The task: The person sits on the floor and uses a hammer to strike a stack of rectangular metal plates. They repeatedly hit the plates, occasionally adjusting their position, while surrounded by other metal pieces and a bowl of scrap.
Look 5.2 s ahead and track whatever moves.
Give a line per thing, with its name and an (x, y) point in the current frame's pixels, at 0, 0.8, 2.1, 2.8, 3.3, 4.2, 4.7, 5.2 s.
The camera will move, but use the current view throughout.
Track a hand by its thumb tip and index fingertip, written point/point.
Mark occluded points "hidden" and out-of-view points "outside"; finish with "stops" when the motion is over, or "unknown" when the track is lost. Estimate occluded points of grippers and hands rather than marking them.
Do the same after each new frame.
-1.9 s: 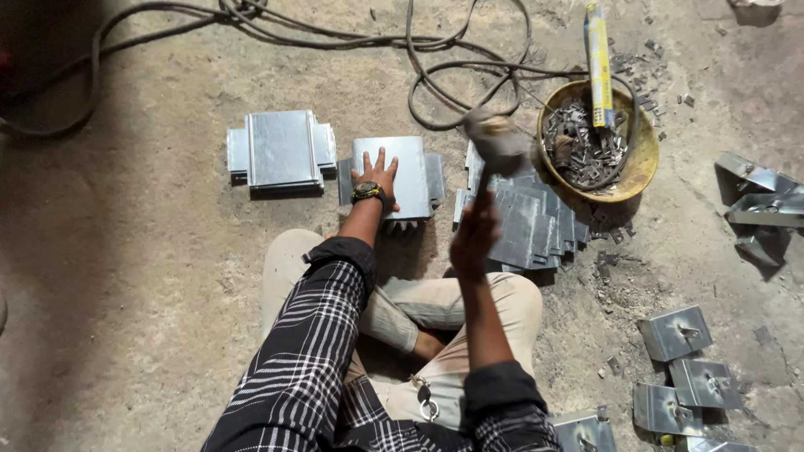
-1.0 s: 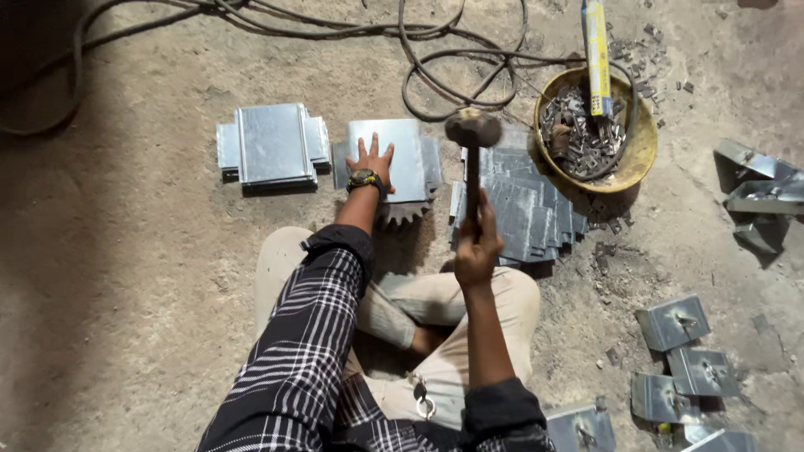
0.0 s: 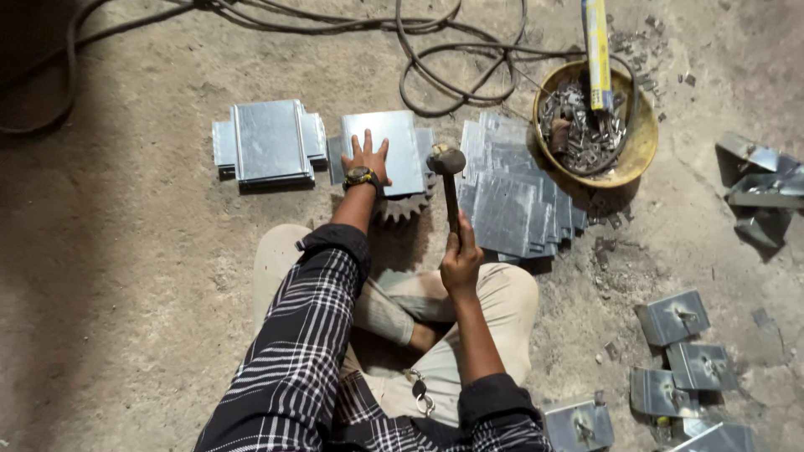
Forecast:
hammer with wooden handle: (450, 188) (457, 191) (476, 155) (456, 156) (443, 171) (437, 176) (432, 180) (432, 182)
tabbed metal plate: (381, 154) (381, 153) (385, 177) (386, 177) (386, 175) (384, 168) (382, 165) (385, 160)
left hand: (392, 186)/(386, 137) (389, 186)/(390, 141) (396, 220)/(394, 170) (396, 219)/(396, 169) (395, 219)/(395, 167) (393, 210)/(395, 159) (391, 208)/(394, 156) (394, 202)/(396, 152)
right hand: (454, 235)/(460, 212) (459, 231)/(466, 209) (468, 215)/(483, 189) (455, 205)/(464, 180) (450, 210)/(451, 183) (443, 213)/(445, 191) stops

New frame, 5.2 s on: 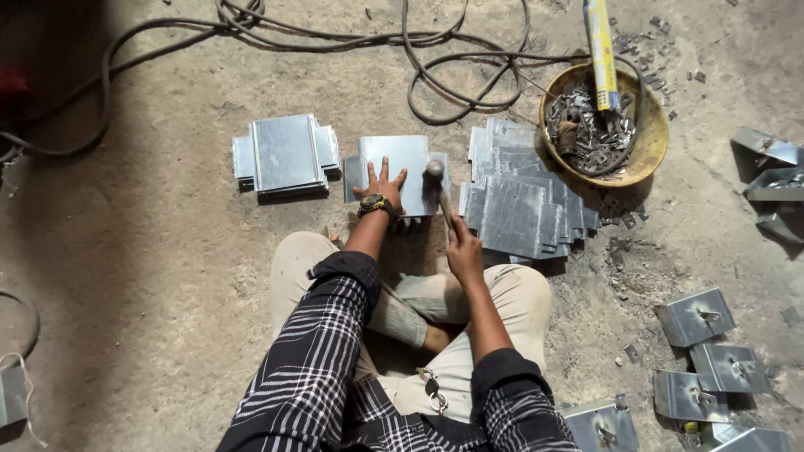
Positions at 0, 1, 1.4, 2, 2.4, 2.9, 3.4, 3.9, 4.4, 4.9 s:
hammer with wooden handle: (441, 195) (462, 190) (450, 196) (460, 192) (462, 188) (449, 164) (449, 176) (441, 191) stops
tabbed metal plate: (396, 176) (396, 173) (395, 174) (395, 168) (394, 184) (395, 206) (395, 204) (396, 200) stops
left hand: (406, 216)/(407, 167) (407, 213)/(405, 164) (405, 211)/(405, 163) (405, 208)/(405, 162) (403, 227)/(404, 176) (401, 250)/(406, 197) (402, 249)/(406, 195) (403, 245)/(407, 191) stops
right hand: (451, 225)/(453, 204) (469, 236)/(472, 212) (461, 236)/(464, 210) (465, 241)/(469, 218) (469, 232)/(473, 208) (454, 203)/(456, 176) (453, 213)/(454, 192) (451, 218)/(449, 197) (452, 222)/(452, 203) (454, 223)/(454, 206)

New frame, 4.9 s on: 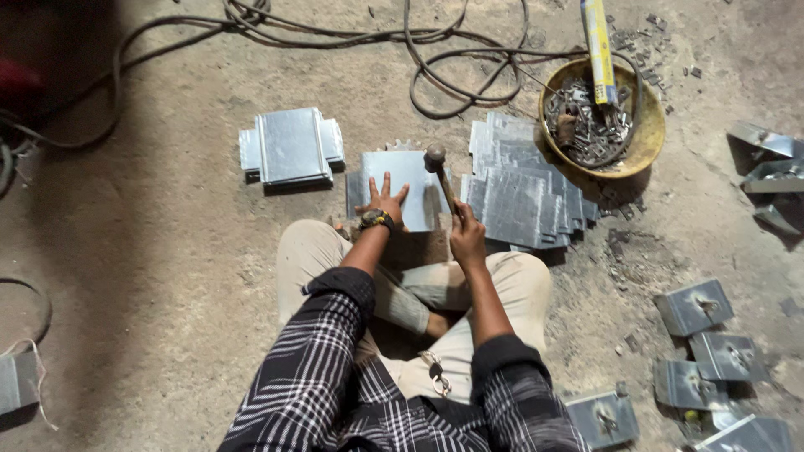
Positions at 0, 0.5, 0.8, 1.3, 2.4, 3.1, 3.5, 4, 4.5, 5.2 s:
hammer with wooden handle: (443, 182) (450, 183) (443, 186) (477, 181) (466, 171) (444, 193) (449, 186) (445, 189) (452, 190) (474, 192)
tabbed metal plate: (398, 192) (399, 192) (400, 194) (391, 196) (388, 192) (383, 187) (384, 187) (382, 183) (382, 178) (373, 169)
left hand: (407, 235)/(409, 185) (409, 234)/(409, 184) (408, 234)/(410, 184) (397, 240)/(400, 189) (393, 237)/(397, 187) (391, 228)/(392, 178) (392, 227)/(393, 178) (392, 222)/(392, 174) (391, 216)/(391, 169) (407, 191)/(372, 172)
right hand: (456, 216)/(456, 199) (462, 225)/(459, 206) (455, 222)/(453, 203) (482, 224)/(484, 205) (472, 219)/(474, 205) (455, 224)/(456, 209) (455, 219)/(458, 208) (456, 224)/(455, 213) (457, 227)/(463, 218) (477, 231)/(481, 226)

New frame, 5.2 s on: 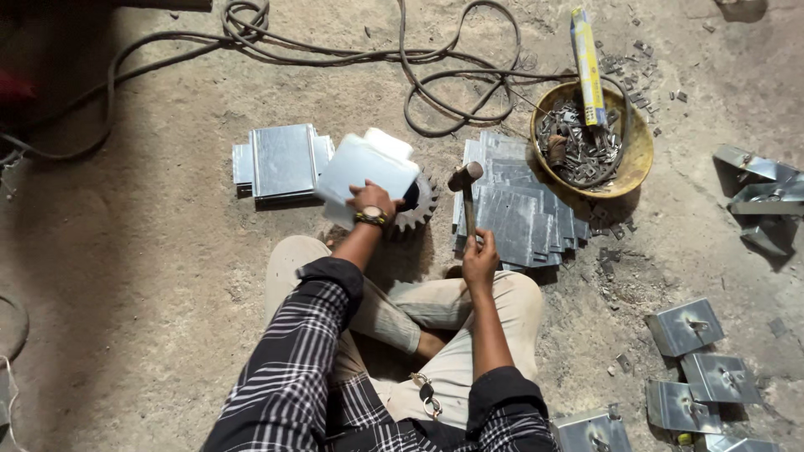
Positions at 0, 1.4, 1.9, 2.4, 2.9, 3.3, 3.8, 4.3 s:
hammer with wooden handle: (467, 200) (440, 206) (443, 206) (446, 204) (461, 191) (468, 162) (514, 160) (490, 170)
tabbed metal plate: (367, 176) (401, 211) (399, 218) (390, 206) (393, 209) (392, 207) (393, 204) (393, 198)
left hand: (401, 199)/(366, 179) (420, 246)/(403, 249) (375, 218)/(343, 212) (367, 209)/(330, 194) (400, 235)/(397, 178) (399, 236)/(400, 179) (408, 236)/(399, 176) (407, 229)/(398, 173)
right hand: (471, 238)/(475, 233) (449, 237)/(453, 231) (452, 239)/(454, 235) (454, 239)/(457, 235) (464, 228)/(464, 222) (467, 212)/(469, 196) (493, 207)/(497, 203) (483, 219)/(486, 211)

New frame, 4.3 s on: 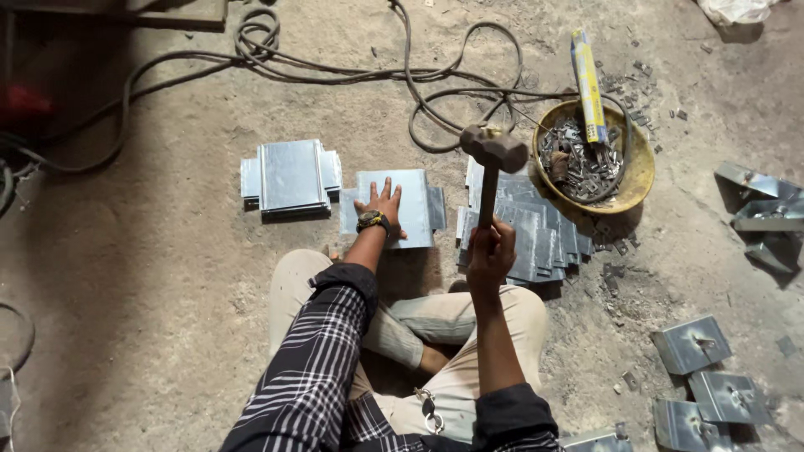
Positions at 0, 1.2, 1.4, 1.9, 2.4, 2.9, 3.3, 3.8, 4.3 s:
hammer with wooden handle: (490, 183) (482, 191) (442, 206) (467, 205) (448, 211) (466, 212) (454, 202) (473, 213) (453, 231)
tabbed metal plate: (393, 208) (390, 200) (388, 193) (392, 197) (392, 195) (392, 194) (388, 189) (392, 194) (395, 196)
left hand: (406, 240)/(398, 184) (400, 231)/(393, 177) (399, 229)/(395, 175) stops
right hand: (482, 231)/(485, 224) (477, 241)/(482, 224) (448, 253)/(453, 230) (461, 248)/(468, 226) (453, 252)/(455, 235) (465, 254)/(470, 237) (464, 253)/(464, 238) (476, 264)/(478, 247) (465, 270)/(466, 252)

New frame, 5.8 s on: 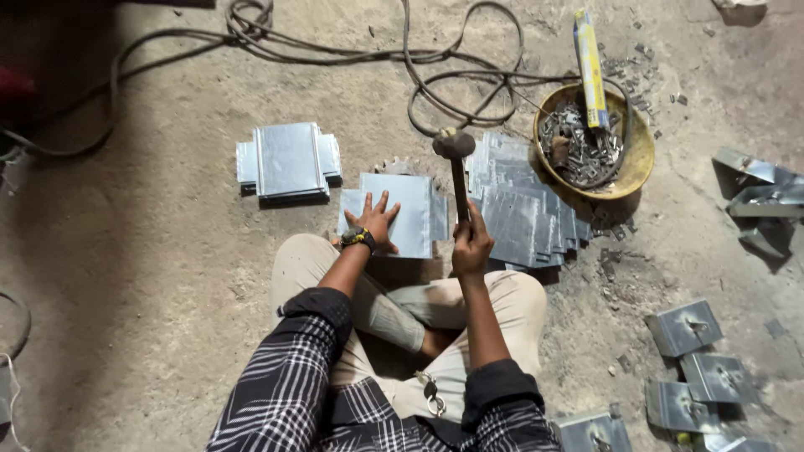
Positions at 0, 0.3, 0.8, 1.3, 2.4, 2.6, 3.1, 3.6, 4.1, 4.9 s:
hammer with wooden handle: (459, 176) (451, 185) (456, 174) (459, 165) (434, 187) (455, 171) (459, 174) (459, 179) (464, 184) (450, 188)
tabbed metal plate: (394, 216) (396, 214) (393, 205) (394, 208) (392, 207) (391, 207) (391, 207) (390, 204) stops
left hand: (395, 253)/(399, 202) (394, 252)/(399, 200) (396, 244)/(393, 196) (374, 216)/(337, 208) (373, 213)/(335, 206) (372, 213)/(336, 208) (372, 210)/(338, 207) (371, 208)/(338, 205) stops
right hand: (468, 228)/(469, 202) (458, 220)/(461, 203) (462, 220)/(464, 201) (466, 230)/(468, 195) (448, 217)/(449, 198) (463, 219)/(467, 196) (465, 218)/(469, 200) (466, 224)/(468, 210) (464, 221)/(468, 201) (461, 229)/(460, 217)

